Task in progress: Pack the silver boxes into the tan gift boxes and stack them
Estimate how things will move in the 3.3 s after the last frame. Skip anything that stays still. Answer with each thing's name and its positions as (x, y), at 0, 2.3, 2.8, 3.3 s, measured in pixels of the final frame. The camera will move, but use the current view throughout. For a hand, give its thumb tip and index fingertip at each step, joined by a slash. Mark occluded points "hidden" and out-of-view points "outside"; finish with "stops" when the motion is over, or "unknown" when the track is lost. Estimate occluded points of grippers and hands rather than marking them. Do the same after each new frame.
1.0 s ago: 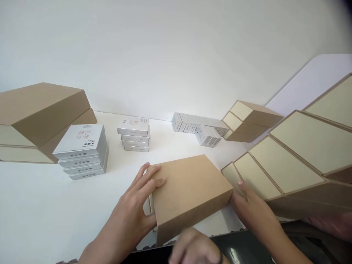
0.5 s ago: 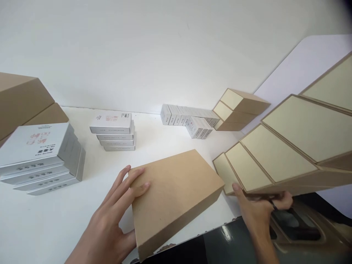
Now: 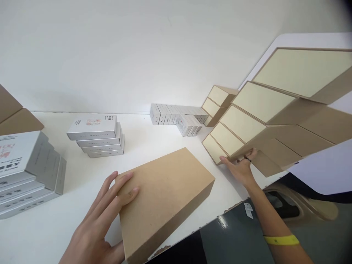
tan gift box with hinged lid: (164, 199) (171, 188) (171, 188) hidden
pair of small silver boxes: (95, 130) (95, 130) (106, 120) (167, 206)
left hand: (136, 217)/(137, 191) (118, 146)/(110, 138) (113, 137)/(105, 108) (170, 231)/(172, 193)

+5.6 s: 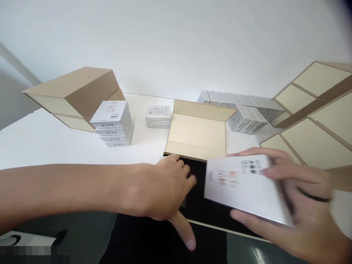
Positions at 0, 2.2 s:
tan gift box with hinged lid: (201, 183) (191, 191)
large silver box with orange lettering: (245, 188) (194, 199)
left hand: (196, 244)/(187, 188) (155, 234)/(164, 170)
right hand: (228, 198)/(253, 175) (204, 208)/(208, 177)

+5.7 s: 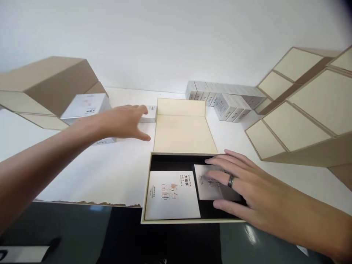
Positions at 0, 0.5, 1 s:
pair of small silver boxes: (147, 114) (151, 98) (225, 183)
left hand: (150, 134)/(147, 111) (150, 113)/(147, 91) (231, 223)/(217, 180)

